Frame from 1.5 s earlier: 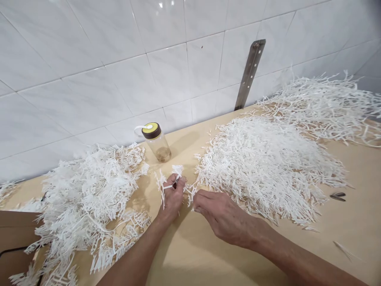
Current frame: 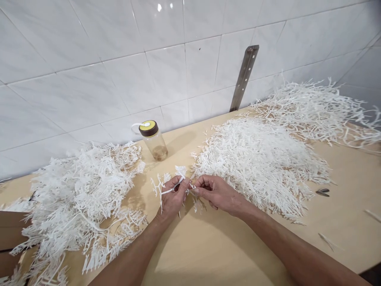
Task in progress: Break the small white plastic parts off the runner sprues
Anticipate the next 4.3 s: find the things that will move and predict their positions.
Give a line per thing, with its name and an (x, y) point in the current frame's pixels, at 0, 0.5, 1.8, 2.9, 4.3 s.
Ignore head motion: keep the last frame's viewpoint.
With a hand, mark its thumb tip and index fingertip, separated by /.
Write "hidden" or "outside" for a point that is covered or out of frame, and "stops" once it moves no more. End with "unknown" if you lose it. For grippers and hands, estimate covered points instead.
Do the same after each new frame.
white plastic runner sprue: (178, 188) (171, 182) (173, 186) (177, 184) (181, 182)
left hand: (189, 179)/(189, 189) (185, 175)/(183, 185) (186, 176)/(187, 185) (182, 172)/(181, 179) (186, 175)/(187, 182)
right hand: (193, 190)/(197, 193) (189, 210)/(193, 214) (193, 190)/(193, 195) (191, 188)/(189, 178) (196, 178)/(198, 184)

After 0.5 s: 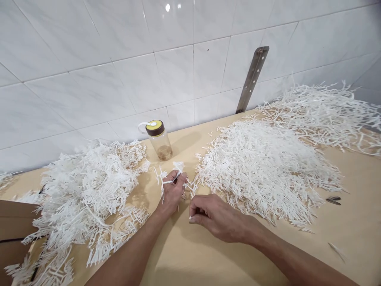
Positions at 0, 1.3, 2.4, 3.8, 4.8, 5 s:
white plastic runner sprue: (176, 182) (178, 185) (181, 183) (186, 182) stops
right hand: (193, 210)/(197, 215) (198, 190)/(197, 195) (195, 188)/(194, 179) (201, 178)/(202, 184) (197, 186)/(197, 187) (200, 181)/(200, 186)

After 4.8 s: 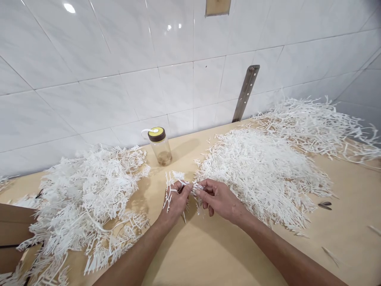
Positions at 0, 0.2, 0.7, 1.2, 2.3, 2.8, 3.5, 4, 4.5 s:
white plastic runner sprue: (183, 187) (184, 187) (187, 189) (190, 193) (186, 189) (186, 189) (184, 188) (182, 187) (175, 183)
left hand: (194, 183)/(190, 193) (196, 184)/(193, 191) (199, 185)/(192, 194) (200, 188)/(191, 196) (197, 183)/(191, 192) (196, 183)/(192, 192) (195, 182)/(189, 192) (194, 181)/(189, 191) (189, 180)/(185, 188)
right hand: (197, 190)/(196, 192) (200, 186)/(200, 191) (202, 185)/(202, 189) (206, 185)/(202, 190) (200, 187)/(197, 186) (201, 187)/(199, 190) (213, 177)/(210, 174) (198, 189)/(196, 190) (195, 200)/(196, 208)

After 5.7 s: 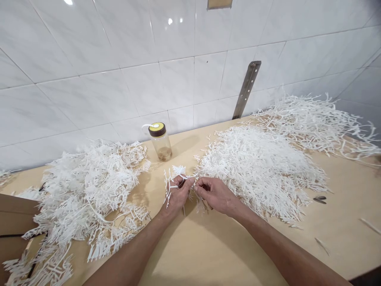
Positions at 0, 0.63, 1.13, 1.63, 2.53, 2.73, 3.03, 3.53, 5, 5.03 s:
left hand: (194, 178)/(191, 185) (194, 179)/(194, 185) (196, 180)/(194, 187) (193, 179)/(191, 187) (194, 179)/(192, 185) (195, 180)/(192, 187) (194, 180)/(192, 188) (189, 174)/(183, 183) (194, 178)/(191, 186) (194, 177)/(191, 186)
right hand: (196, 188)/(201, 195) (196, 185)/(199, 189) (199, 189)/(201, 194) (199, 190)/(200, 195) (198, 185)/(198, 187) (198, 185)/(198, 188) (198, 189)/(199, 191) stops

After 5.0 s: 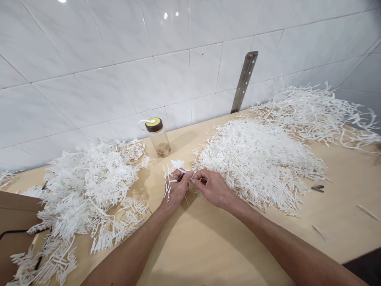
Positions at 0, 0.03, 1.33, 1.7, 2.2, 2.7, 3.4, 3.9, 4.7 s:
white plastic runner sprue: (180, 176) (180, 176) (178, 176) (178, 176) (179, 176) (175, 175) (178, 177) (176, 174) (190, 184)
right hand: (195, 181)/(195, 185) (195, 181)/(194, 185) (195, 180)/(193, 183) (195, 181)/(194, 185) (195, 182)/(195, 186) (189, 193)/(189, 198) (195, 181)/(196, 187) (188, 195)/(190, 199) (207, 166)/(208, 173)

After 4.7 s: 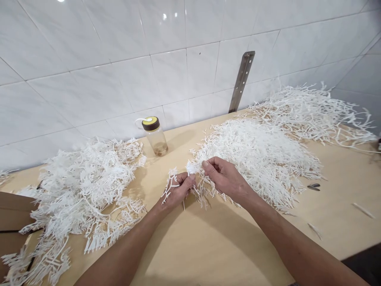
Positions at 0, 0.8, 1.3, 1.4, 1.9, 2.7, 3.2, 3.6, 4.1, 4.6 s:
left hand: (195, 175)/(194, 189) (197, 174)/(194, 182) (200, 177)/(196, 179) (201, 178)/(197, 181) (200, 179)/(198, 182) (195, 174)/(193, 174) (195, 173)/(193, 174) (196, 173)/(188, 183) (195, 174)/(191, 181) (196, 176)/(190, 185)
right hand: (203, 164)/(205, 171) (199, 175)/(198, 171) (203, 169)/(200, 165) (203, 171)/(200, 169) (201, 171)/(202, 176) (199, 174)/(204, 177) (200, 173)/(203, 176) (201, 172)/(201, 175) (198, 173)/(198, 178) (200, 173)/(199, 177)

